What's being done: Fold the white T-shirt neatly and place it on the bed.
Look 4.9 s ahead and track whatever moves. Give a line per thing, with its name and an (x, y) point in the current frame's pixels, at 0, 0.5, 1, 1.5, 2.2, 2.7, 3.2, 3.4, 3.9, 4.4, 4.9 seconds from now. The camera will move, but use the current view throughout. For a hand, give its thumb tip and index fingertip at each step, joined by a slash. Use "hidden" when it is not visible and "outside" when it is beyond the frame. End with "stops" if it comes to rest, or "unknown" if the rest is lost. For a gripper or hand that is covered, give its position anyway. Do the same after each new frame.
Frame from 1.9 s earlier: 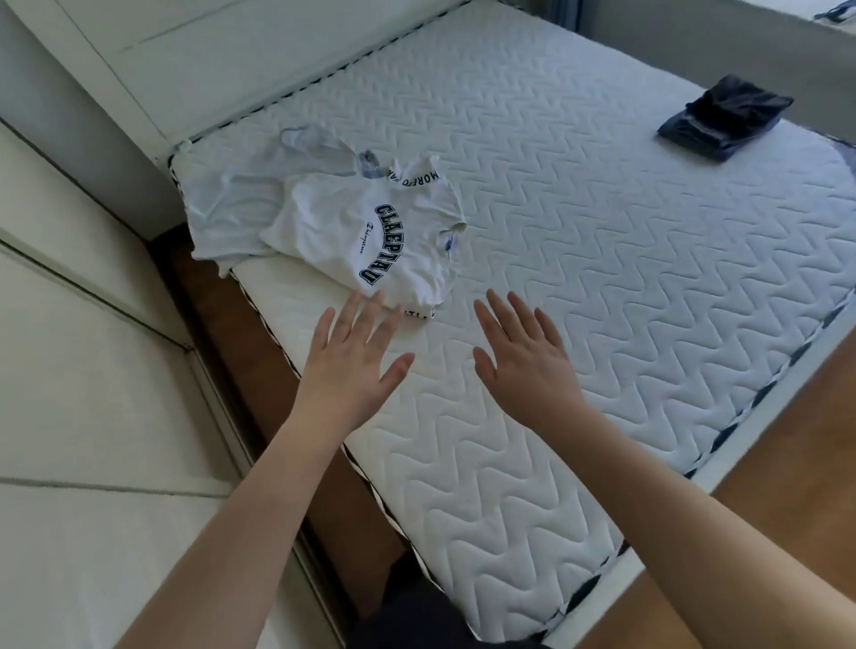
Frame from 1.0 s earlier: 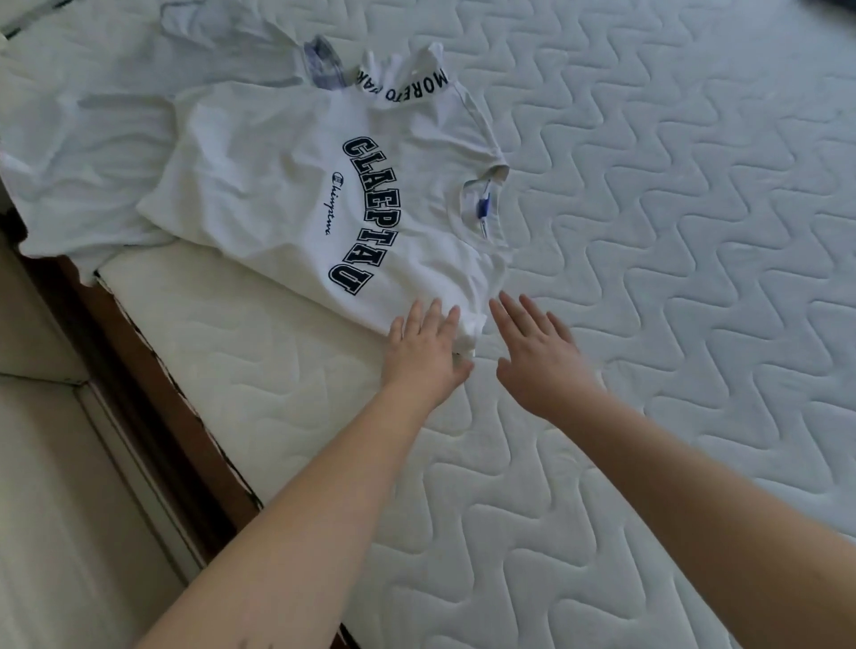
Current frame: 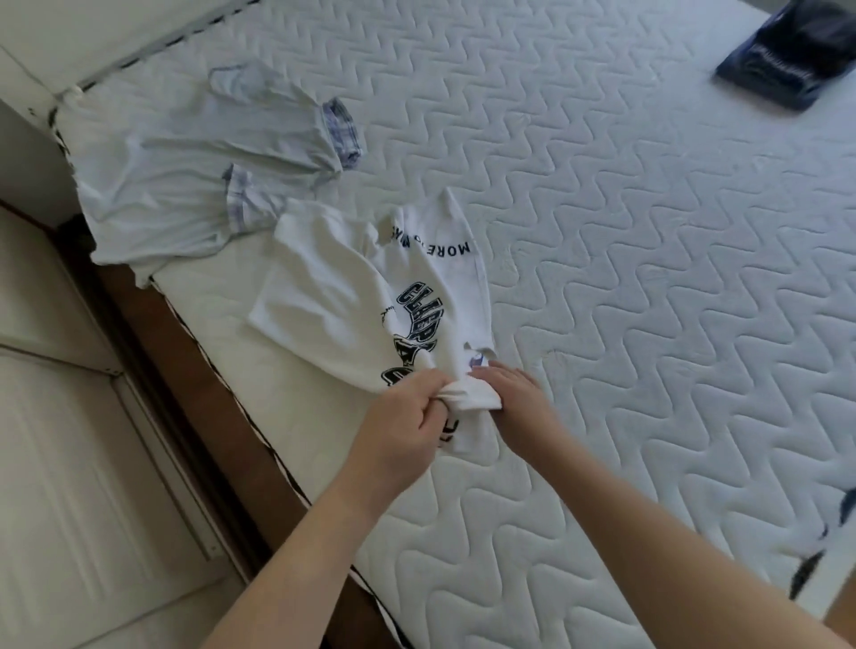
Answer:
white T-shirt with black lettering: (381, 308) (571, 577) outside outside outside outside outside outside outside outside outside
left hand: (435, 402)/(449, 414) (665, 587)/outside outside outside outside outside unknown
right hand: (483, 393)/(466, 373) (694, 609)/(698, 607) outside outside outside outside unknown

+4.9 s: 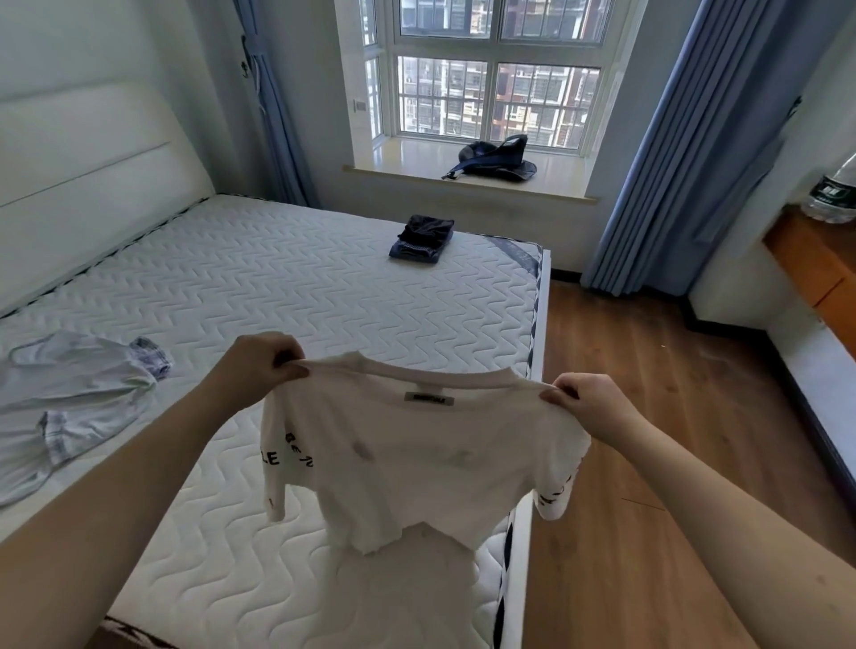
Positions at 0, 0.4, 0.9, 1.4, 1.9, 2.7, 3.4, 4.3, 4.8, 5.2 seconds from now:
white T-shirt with black lettering: (421, 462) (421, 442) (474, 421) (630, 407) (724, 379) (614, 302) (615, 228) (541, 243) (518, 208) (517, 194)
left hand: (305, 373)/(304, 367) (306, 342)/(309, 353) (345, 322)/(346, 327) (495, 274)/(495, 289) (590, 260)/(588, 270) (503, 200)/(491, 200) (499, 145)/(500, 148) (441, 217)/(430, 221) (434, 174)/(429, 189) (449, 165)/(447, 174)
right hand: (541, 392)/(552, 404) (560, 342)/(558, 361) (655, 304)/(646, 311) (805, 283)/(790, 290) outside (751, 203)/(737, 199) (666, 146)/(665, 152) (542, 135)/(536, 140) (508, 127)/(503, 132) (502, 119)/(497, 124)

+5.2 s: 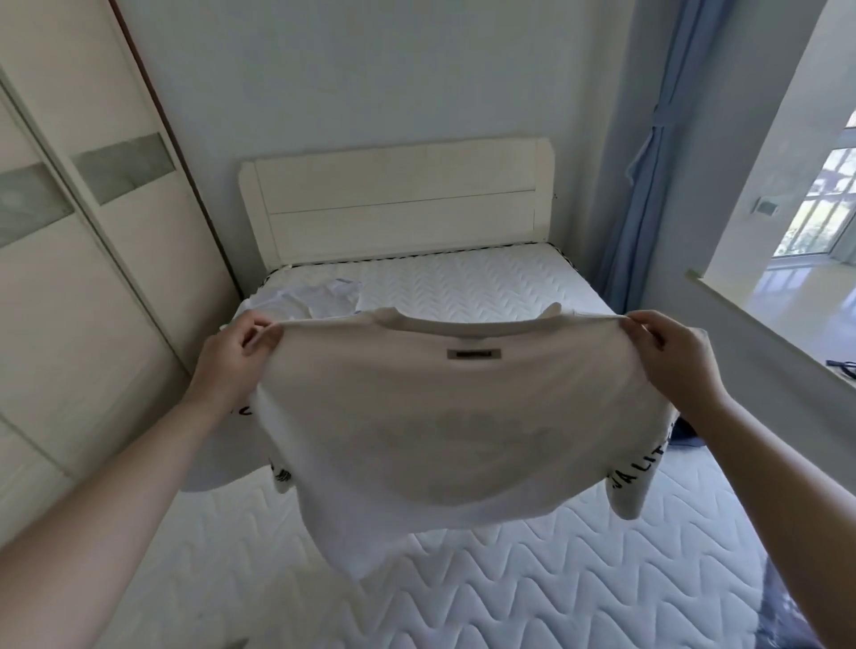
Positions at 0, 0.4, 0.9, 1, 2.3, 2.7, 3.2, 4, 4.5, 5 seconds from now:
white T-shirt with black lettering: (455, 448) (438, 481) (413, 465) (415, 461) (429, 471) (428, 473) (427, 469) stops
left hand: (282, 327)/(279, 336) (286, 349)/(284, 366) (314, 377)/(309, 389) (321, 383)/(317, 390) (401, 488)/(407, 470) (427, 587)/(422, 558) (400, 579)/(408, 563) (367, 581)/(377, 565) (324, 596)/(326, 572) (329, 575)/(341, 547)
right hand: (628, 323)/(619, 326) (579, 333)/(576, 334) (520, 368)/(521, 372) (512, 372)/(512, 375) (461, 457)/(461, 440) (462, 556)/(464, 537) (481, 594)/(472, 556) (512, 572)/(499, 538) (538, 548)/(533, 524) (554, 544)/(541, 529)

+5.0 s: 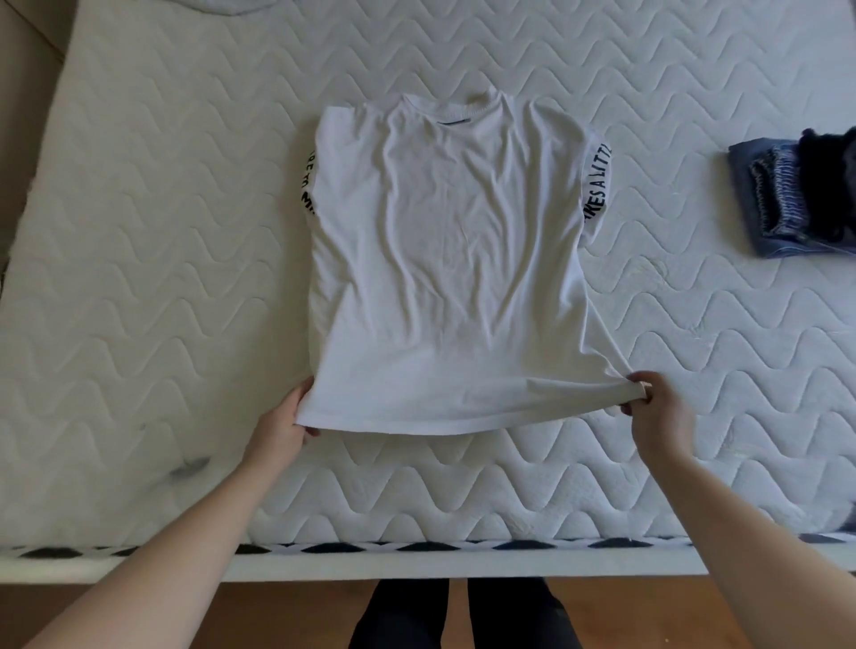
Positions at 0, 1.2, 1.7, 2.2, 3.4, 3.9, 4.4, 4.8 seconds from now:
white T-shirt with black lettering: (452, 268) (463, 279) (477, 285) (491, 245) outside outside (492, 173) (493, 260)
left hand: (301, 414)/(317, 377) (234, 381)/(254, 353) (200, 403)/(209, 396) (171, 214)/(196, 189) unknown
right hand: (644, 405)/(627, 379) (733, 407)/(694, 378) (817, 433)/(772, 423) outside outside outside (787, 246)/(778, 241) (742, 394)/(734, 384)

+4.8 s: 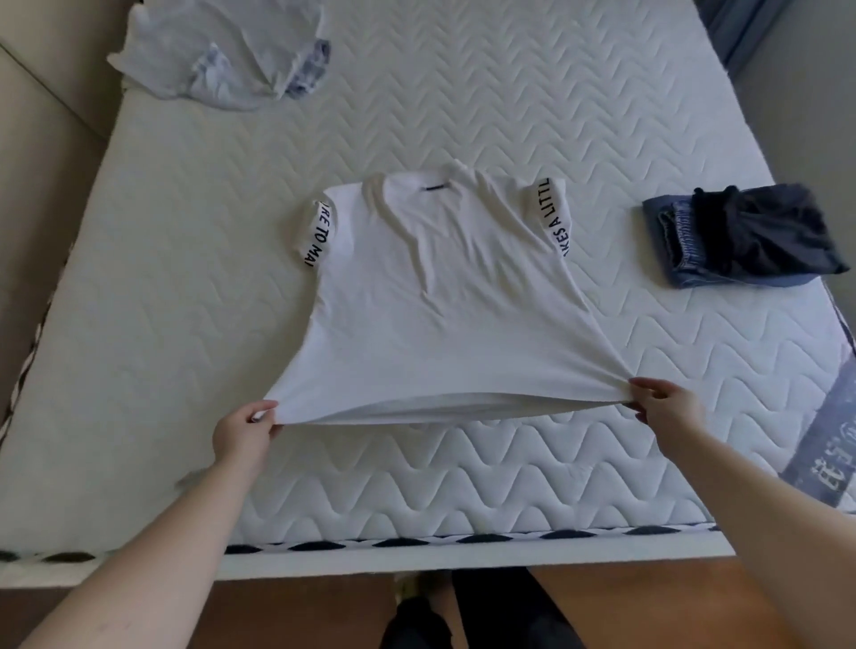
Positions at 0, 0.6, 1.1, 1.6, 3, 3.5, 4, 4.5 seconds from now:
white T-shirt with black lettering: (448, 294) (436, 335) (441, 337) (439, 343) (439, 343) (457, 338) (470, 344) (478, 345)
left hand: (272, 416)/(276, 404) (288, 483)/(294, 474) (331, 500)/(335, 480) (407, 523)/(408, 484) (243, 306)/(245, 277) (296, 249)/(295, 229) (315, 255)/(304, 244) (261, 262)/(259, 263)
right hand: (639, 392)/(633, 385) (609, 471)/(602, 458) (563, 479)/(571, 458) (466, 514)/(466, 480) (335, 288)/(346, 252) (349, 253)/(355, 226) (346, 247)/(348, 223) (355, 243)/(359, 228)

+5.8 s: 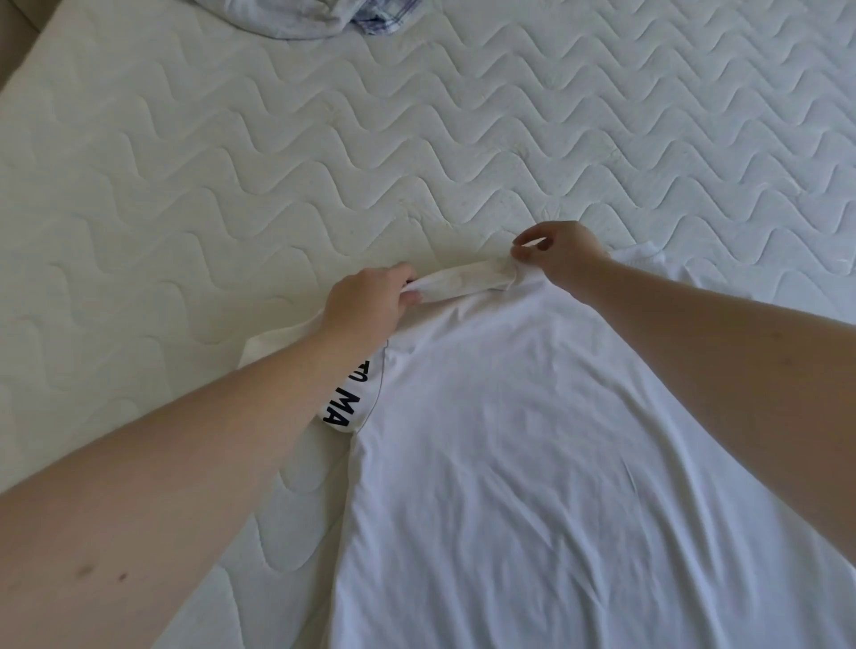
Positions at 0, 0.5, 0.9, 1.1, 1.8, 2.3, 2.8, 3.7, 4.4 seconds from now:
white T-shirt with black lettering: (588, 515) (583, 498) (585, 500) (582, 498) (584, 520) (578, 554) (578, 552) (571, 569) (575, 547)
left hand: (421, 288)/(410, 282) (376, 264)/(376, 266) (360, 264)/(369, 270) (371, 264)/(378, 266) (312, 332)/(315, 330) (251, 326)/(256, 307) (308, 399)/(298, 404) (250, 397)/(267, 413) (266, 345)/(285, 326)
right hand: (508, 245)/(515, 249) (519, 243)/(519, 220) (479, 261)/(486, 212) (440, 286)/(458, 248) (443, 295)/(454, 247) (306, 408)/(315, 380) (324, 388)/(312, 371) (343, 400)/(352, 354) (354, 394)/(354, 352)

